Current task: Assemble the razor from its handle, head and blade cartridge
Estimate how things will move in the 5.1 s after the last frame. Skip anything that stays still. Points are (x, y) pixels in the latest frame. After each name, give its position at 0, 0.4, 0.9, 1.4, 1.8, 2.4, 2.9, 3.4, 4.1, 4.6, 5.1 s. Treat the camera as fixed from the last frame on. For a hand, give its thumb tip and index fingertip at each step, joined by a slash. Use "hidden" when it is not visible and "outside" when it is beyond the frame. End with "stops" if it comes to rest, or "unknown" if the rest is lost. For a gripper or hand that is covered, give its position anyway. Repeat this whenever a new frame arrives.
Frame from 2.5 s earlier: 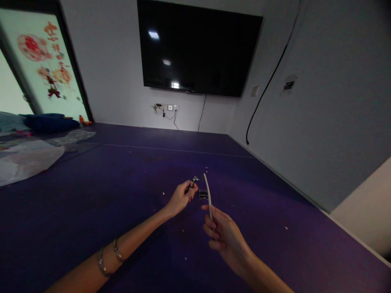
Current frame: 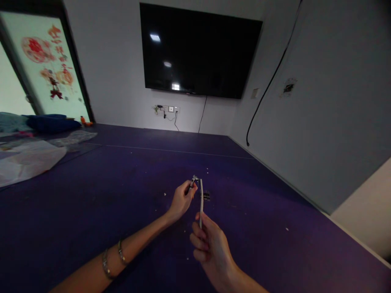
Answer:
black and silver razor handle: (191, 185) (191, 185) (192, 183) (192, 185) (193, 186) (195, 187) (196, 197) (201, 206) (199, 203) (198, 187) (193, 187)
white toothbrush: (202, 203) (198, 206) (232, 166) (212, 186) (214, 188) (216, 189) (215, 188) (216, 188) (216, 189) (215, 182) (213, 187)
left hand: (197, 187)/(196, 190) (197, 187)/(195, 191) (196, 185)/(196, 186) (195, 186)/(200, 187) (197, 187)/(202, 187) (199, 190)/(202, 191) (201, 190)/(203, 193) (204, 194)/(209, 198) (203, 194)/(207, 197) (199, 189)/(205, 188) (197, 188)/(202, 186)
right hand: (203, 210)/(198, 216) (199, 215)/(194, 222) (235, 168)/(229, 183) (216, 185)/(224, 197) (220, 187)/(228, 198) (220, 187)/(229, 196) (220, 187)/(227, 195) (219, 187)/(227, 196) (220, 188)/(227, 197) (223, 183)/(227, 192) (220, 187)/(224, 195)

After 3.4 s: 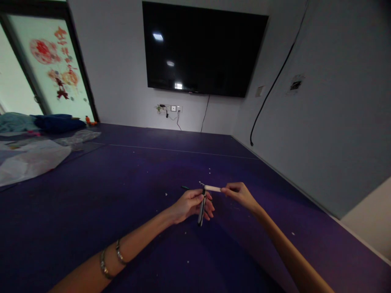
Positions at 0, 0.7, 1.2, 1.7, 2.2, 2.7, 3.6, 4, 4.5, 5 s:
black and silver razor handle: (202, 208) (200, 205) (199, 188) (194, 188) (193, 189) (197, 186) (194, 195) (194, 200) stops
white toothbrush: (218, 190) (218, 190) (217, 183) (215, 188) (214, 189) (219, 185) (208, 189) (201, 203) (204, 198) (202, 203)
left hand: (205, 196)/(211, 200) (204, 195)/(208, 199) (201, 190)/(207, 189) (198, 189)/(203, 187) (199, 189)/(203, 187) (198, 188)/(204, 188) (199, 187)/(200, 188) (199, 190)/(201, 191) (202, 192)/(203, 195) (200, 189)/(201, 192)
right hand: (221, 189)/(229, 198) (222, 189)/(229, 198) (225, 185)/(229, 194) (222, 189)/(226, 197) (222, 189)/(226, 196) (226, 187)/(229, 194) (211, 193)/(205, 203) (202, 207)/(200, 222) (205, 206)/(202, 220) (202, 209)/(200, 224)

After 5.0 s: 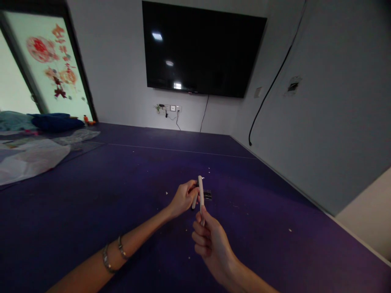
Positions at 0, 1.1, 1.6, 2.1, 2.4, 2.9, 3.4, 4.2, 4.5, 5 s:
white toothbrush: (202, 200) (204, 202) (220, 168) (205, 184) (206, 184) (209, 184) (209, 185) (209, 184) stops
left hand: (201, 187)/(201, 190) (200, 187)/(201, 189) (198, 187)/(199, 190) (200, 193)/(198, 195) (201, 196)/(198, 199) (200, 195)/(198, 196) stops
right hand: (203, 206)/(201, 220) (205, 207)/(202, 222) (220, 173)/(216, 173) (209, 184)/(209, 188) (211, 184)/(210, 189) (212, 184)/(213, 190) (212, 185)/(213, 191) (212, 184)/(211, 187) stops

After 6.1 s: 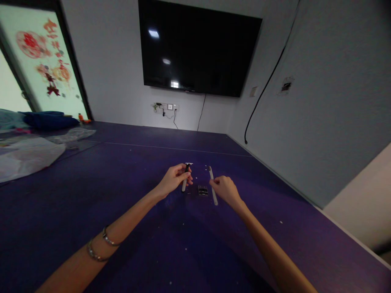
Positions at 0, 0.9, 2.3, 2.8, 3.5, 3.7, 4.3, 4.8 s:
black and silver razor handle: (185, 179) (185, 182) (184, 187) (185, 188) (186, 189) (188, 192) (193, 192) (193, 193)
white toothbrush: (213, 186) (196, 206) stops
razor blade cartridge: (203, 189) (203, 189) (202, 189) (202, 187) (201, 180) (200, 177) (196, 178) (195, 178)
left hand: (191, 174)/(191, 173) (191, 176)/(192, 175) (191, 181)/(191, 181) (191, 182)/(191, 182) (193, 184)/(191, 183) (197, 190)/(191, 186) (202, 194)/(191, 191) (201, 194)/(191, 191)
right hand: (211, 180)/(214, 189) (195, 197)/(199, 203) (205, 191)/(203, 191) (205, 186)/(204, 187) (208, 182)/(203, 180) (206, 180)/(202, 177) (201, 180)/(196, 178) (201, 180)/(196, 178)

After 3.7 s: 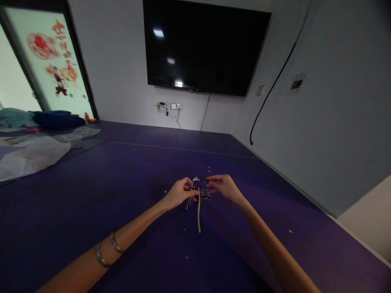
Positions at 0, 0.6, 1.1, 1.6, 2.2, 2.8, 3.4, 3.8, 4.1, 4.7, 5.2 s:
black and silver razor handle: (191, 195) (196, 196) (196, 196) (195, 197) (195, 197) (190, 187) (191, 190) (193, 199) (192, 202) (192, 208) (192, 208)
razor blade cartridge: (203, 180) (199, 181) (197, 181) (198, 181) (197, 182) (192, 171) (192, 170) (196, 188) stops
left hand: (199, 193)/(193, 189) (205, 198)/(194, 194) (204, 198)/(194, 194) (204, 198)/(194, 193) (204, 197)/(193, 193) (196, 180)/(195, 180) (195, 182)/(195, 187) (186, 183)/(179, 190) (186, 186)/(178, 192) (179, 185)/(181, 186) (182, 185)/(184, 184)
right hand: (209, 183)/(205, 180) (205, 184)/(199, 180) (204, 184)/(199, 181) (204, 184)/(203, 183) (204, 185)/(206, 184) (202, 188)/(200, 191) (193, 197)/(195, 206) (195, 201)/(199, 210) (194, 205)/(196, 212) (210, 191)/(212, 199) (218, 183)/(218, 191)

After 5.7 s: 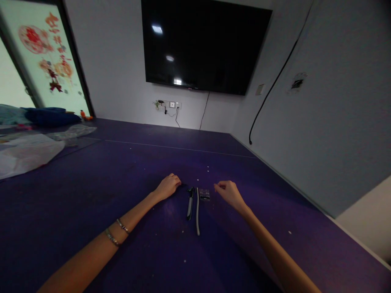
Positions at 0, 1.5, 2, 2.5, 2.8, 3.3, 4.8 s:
left hand: (180, 183)/(182, 186) (200, 196)/(200, 185) (203, 199)/(205, 183) (203, 199)/(206, 188) (203, 200)/(205, 192) (203, 200)/(205, 194) (192, 210)/(188, 211)
right hand: (216, 184)/(216, 193) (210, 188)/(209, 187) (209, 192)/(207, 190) (209, 193)/(206, 191) (209, 193)/(206, 192) (209, 194)/(206, 193) (216, 190)/(215, 189)

